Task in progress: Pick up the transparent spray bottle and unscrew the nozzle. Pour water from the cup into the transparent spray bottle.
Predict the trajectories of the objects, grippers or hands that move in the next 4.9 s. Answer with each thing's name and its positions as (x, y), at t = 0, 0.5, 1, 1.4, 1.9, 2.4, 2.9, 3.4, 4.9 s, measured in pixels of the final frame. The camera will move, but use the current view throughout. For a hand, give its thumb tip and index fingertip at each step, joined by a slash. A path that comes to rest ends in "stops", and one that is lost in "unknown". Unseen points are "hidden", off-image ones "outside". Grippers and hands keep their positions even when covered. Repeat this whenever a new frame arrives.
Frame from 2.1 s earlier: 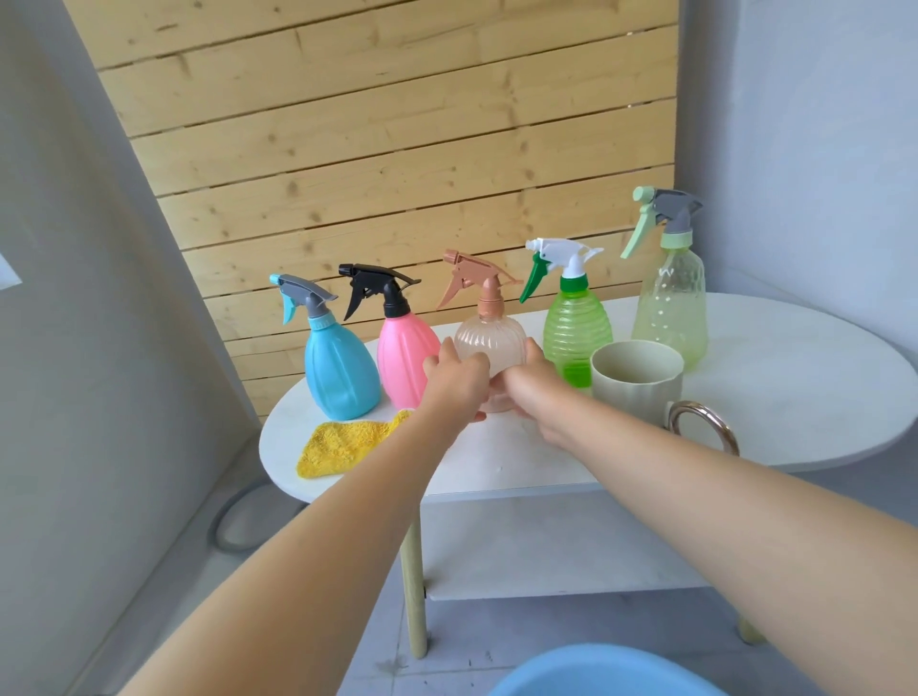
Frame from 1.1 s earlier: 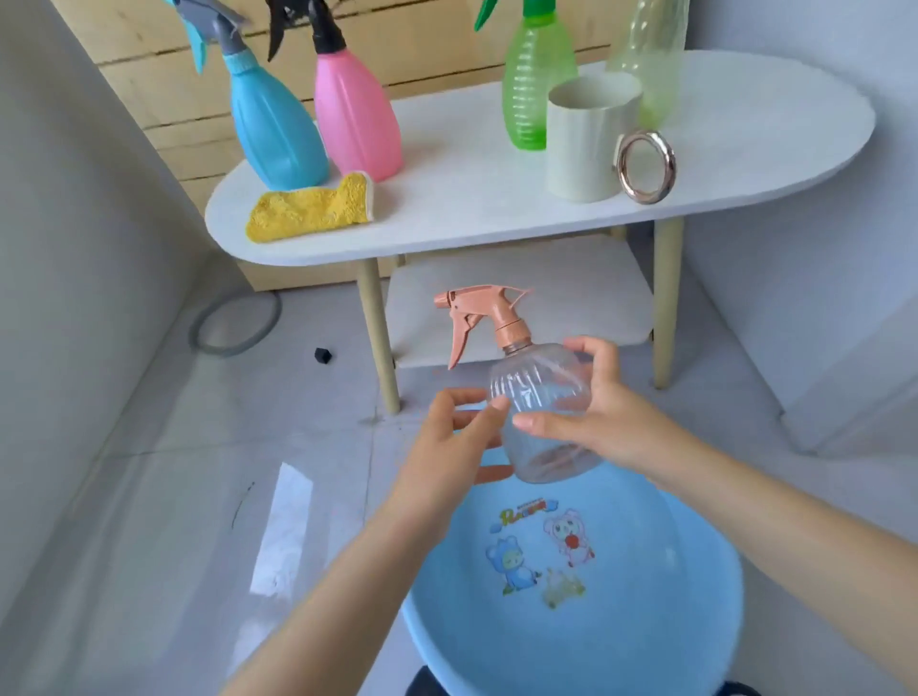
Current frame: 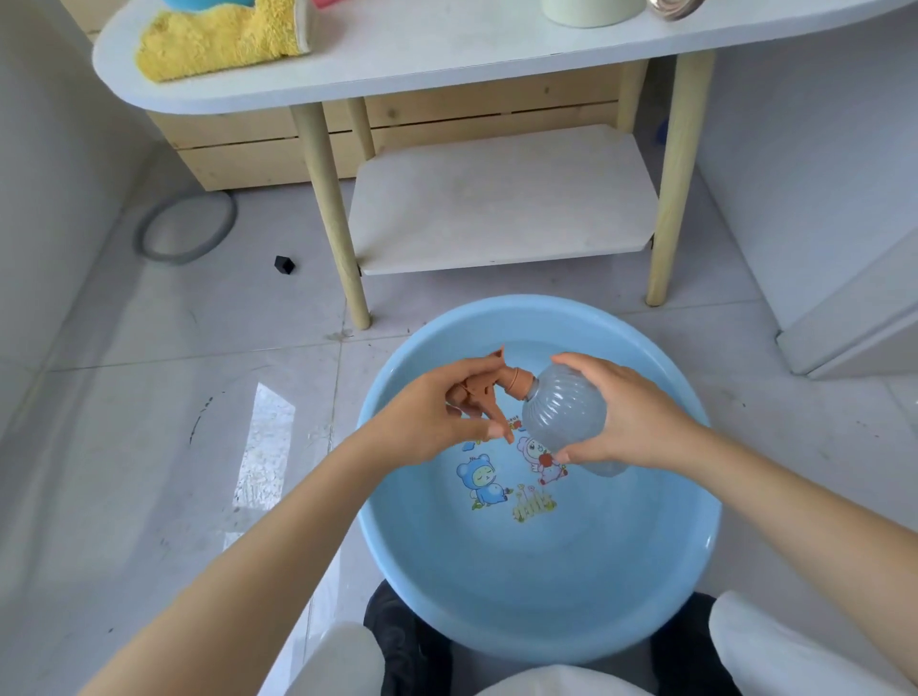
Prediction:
transparent ribbed spray bottle: (571, 415) (557, 432) (555, 421) (562, 424) (591, 411) (608, 417) (603, 337) (572, 188) (569, 168)
peach spray nozzle with tube: (485, 389) (472, 401) (471, 397) (470, 414) (417, 409) (388, 400) (354, 344) (279, 150) (373, 37)
left hand: (498, 421)/(506, 358) (481, 390)/(468, 407) (471, 372)/(473, 346) (485, 382)/(472, 422) (425, 378)/(428, 385) (383, 357)/(389, 371) (328, 284)/(358, 314) (229, 66)/(271, 130) (567, 96)/(562, 51)
right hand: (554, 460)/(549, 357) (548, 482)/(527, 373) (547, 475)/(524, 366) (554, 477)/(535, 369) (574, 455)/(577, 354) (583, 449)/(604, 357) (570, 375)/(622, 256) (523, 230)/(605, 58) (578, 127)/(610, 66)

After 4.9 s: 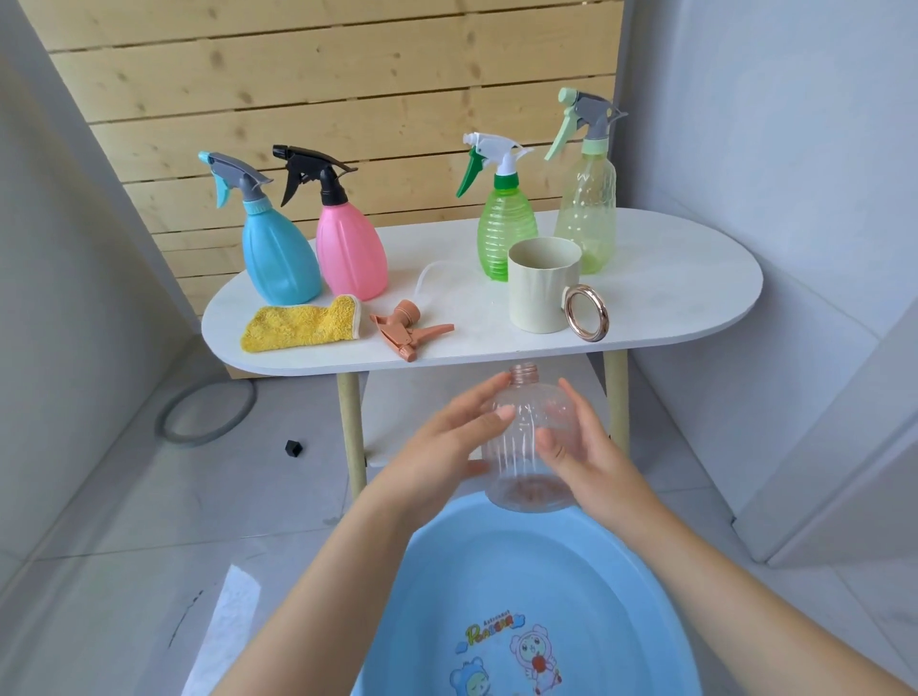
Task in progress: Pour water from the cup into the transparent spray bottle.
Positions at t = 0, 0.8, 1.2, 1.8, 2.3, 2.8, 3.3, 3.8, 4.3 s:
transparent ribbed spray bottle: (531, 443) (479, 421) (468, 481) (468, 597) (457, 652) (454, 656) (455, 664) (486, 659) (498, 660)
cream cup with gold ring handle: (544, 284) (543, 284) (561, 333) (547, 586) (537, 598) (549, 600) (529, 616) (522, 568) (515, 567)
left hand: (525, 415)/(521, 376) (505, 417)/(447, 353) (507, 498)/(429, 395) (504, 642)/(448, 547) (494, 677)/(436, 594) (490, 656)/(435, 595) (489, 679)/(430, 608) (518, 694)/(470, 597) outside/(478, 592)
right hand: (533, 426)/(552, 373) (574, 307)/(584, 309) (595, 321)/(615, 371) (565, 553)/(629, 574) (550, 592)/(588, 622) (572, 641)/(604, 629) (545, 608)/(591, 626) (546, 579)/(602, 606) (538, 586)/(581, 611)

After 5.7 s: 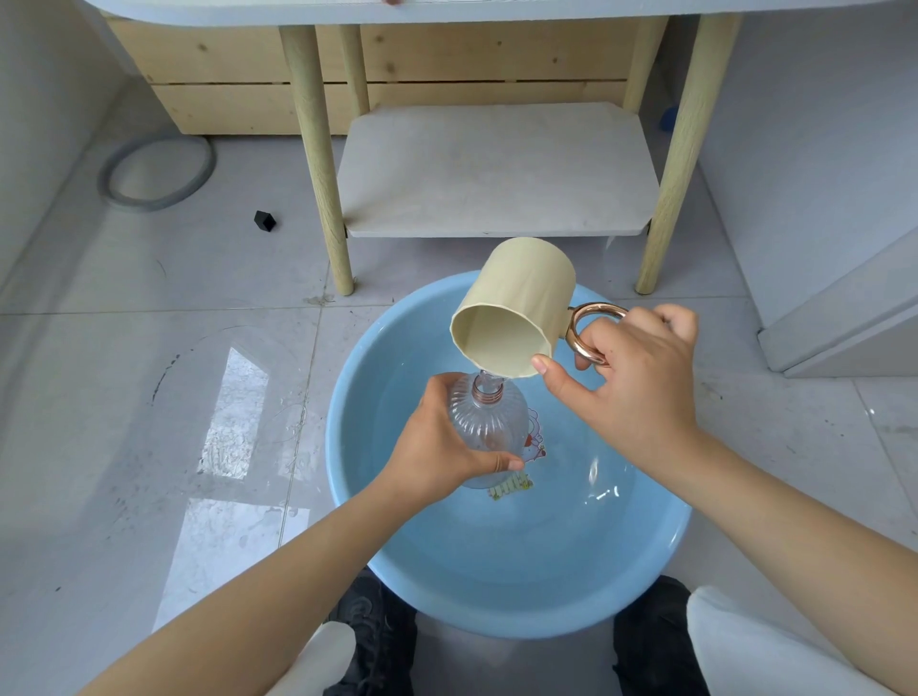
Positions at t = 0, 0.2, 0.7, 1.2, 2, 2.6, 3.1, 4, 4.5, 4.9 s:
transparent ribbed spray bottle: (489, 428) (488, 426) (486, 428) (483, 430) (465, 430) (460, 422) (470, 425) (481, 424) stops
cream cup with gold ring handle: (514, 307) (512, 304) (506, 303) (502, 303) (549, 355) (526, 388) (532, 332) (508, 307) (509, 300) (508, 297)
left hand: (523, 463)/(470, 378) (524, 462)/(470, 378) (521, 463)/(469, 380) (525, 464)/(473, 375) (502, 452)/(456, 386) (500, 449)/(446, 370) (504, 455)/(458, 376) (514, 458)/(472, 380) stops
right hand: (540, 345)/(592, 364) (542, 344)/(592, 360) (539, 346)/(592, 359) (537, 346)/(591, 357) (565, 399)/(602, 395) (542, 385)/(593, 404) (558, 347)/(619, 383) (536, 343)/(584, 363) (537, 341)/(588, 359) (534, 340)/(587, 355)

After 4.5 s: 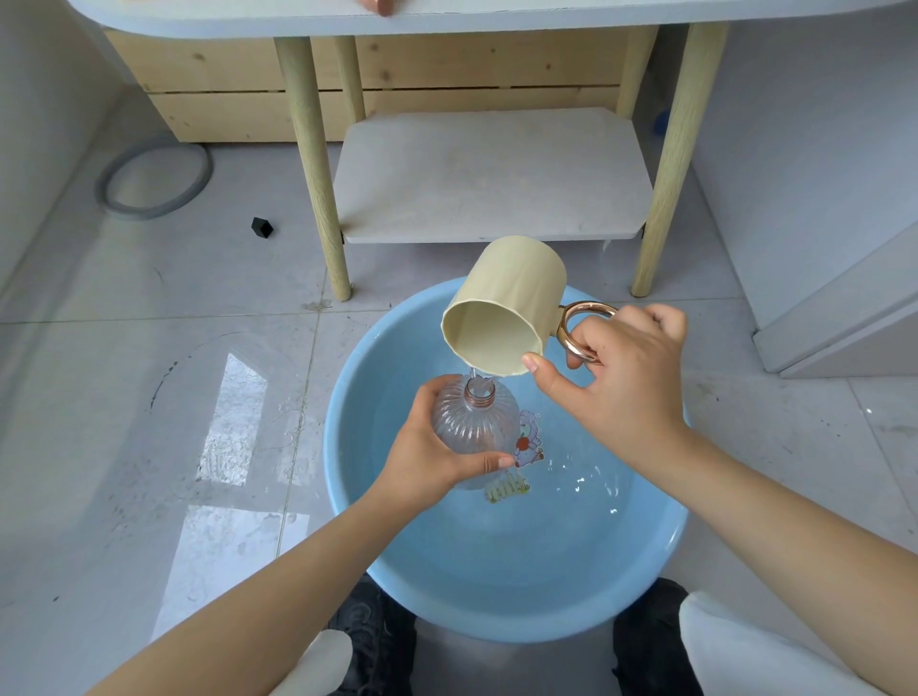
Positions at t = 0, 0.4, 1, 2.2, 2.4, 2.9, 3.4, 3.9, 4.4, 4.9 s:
transparent ribbed spray bottle: (476, 428) (475, 427) (474, 428) (465, 431) (460, 432) (453, 431) (453, 428) (467, 433) stops
cream cup with gold ring handle: (503, 306) (502, 302) (497, 302) (544, 319) (546, 348) (530, 394) (522, 359) (504, 330) (492, 316) (490, 309)
left hand: (513, 463)/(466, 382) (510, 462)/(464, 383) (508, 461)/(461, 383) (507, 464)/(453, 379) (494, 463)/(452, 390) (489, 456)/(445, 388) (495, 454)/(445, 384) (503, 462)/(459, 388) stops
right hand: (531, 345)/(583, 363) (528, 344)/(582, 359) (528, 344)/(582, 358) (552, 344)/(595, 367) (551, 376)/(592, 387) (554, 442)/(580, 426) (544, 366)/(596, 393) (524, 352)/(579, 385) (517, 353)/(569, 370) (517, 349)/(570, 364)

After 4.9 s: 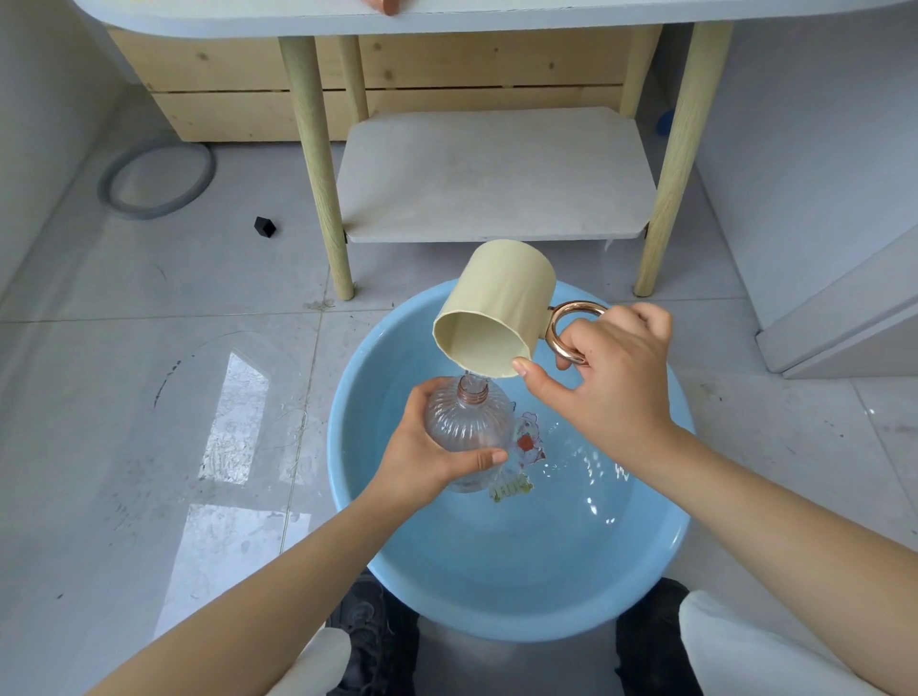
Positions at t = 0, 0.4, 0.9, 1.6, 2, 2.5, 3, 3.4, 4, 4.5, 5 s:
cream cup with gold ring handle: (495, 309) (491, 305) (485, 306) (550, 334) (557, 385) (543, 378) (513, 329) (497, 316) (491, 310) (487, 306) (490, 300)
left hand: (505, 458)/(460, 385) (504, 459)/(460, 386) (505, 461)/(461, 389) (498, 456)/(442, 373) (489, 456)/(448, 385) (492, 457)/(450, 386) (508, 463)/(465, 385) stops
right hand: (522, 349)/(574, 364) (519, 346)/(574, 360) (518, 347)/(573, 360) (558, 360)/(603, 376) (585, 442)/(609, 427) (565, 379)/(616, 392) (530, 350)/(591, 376) (525, 352)/(576, 366) (525, 348)/(581, 360) stops

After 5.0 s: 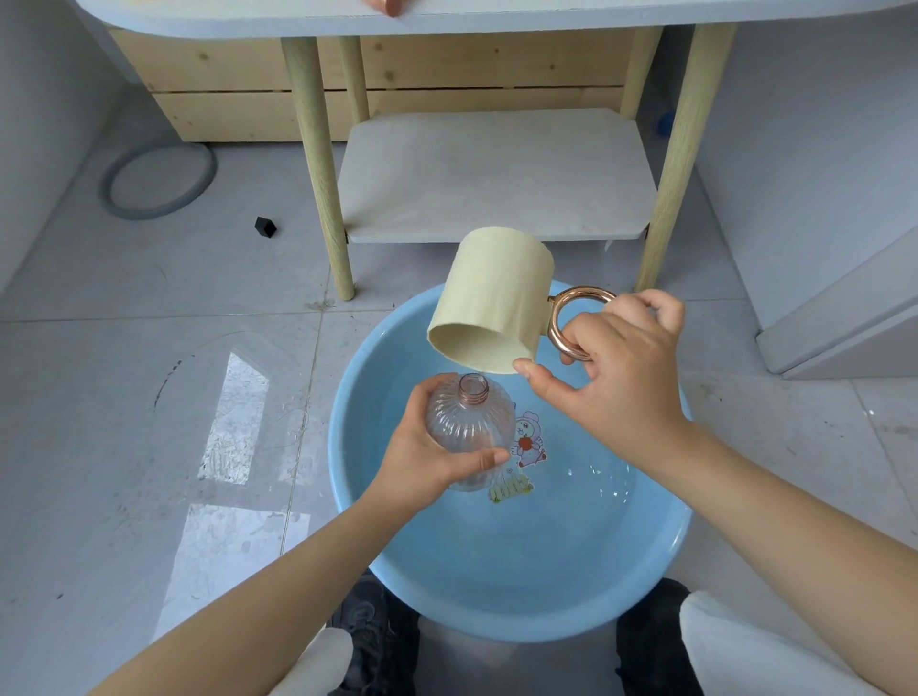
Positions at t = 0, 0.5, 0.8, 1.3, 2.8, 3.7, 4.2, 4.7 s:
cream cup with gold ring handle: (492, 300) (548, 347) (553, 364) (538, 392) (498, 311) (489, 296) (486, 293) (559, 348)
right hand: (523, 343)/(579, 357) (553, 363)/(590, 378) (565, 401)/(601, 402) (543, 405)/(579, 418) (527, 352)/(580, 366) (523, 340)/(578, 354) (522, 334)/(581, 350) (563, 376)/(601, 386)

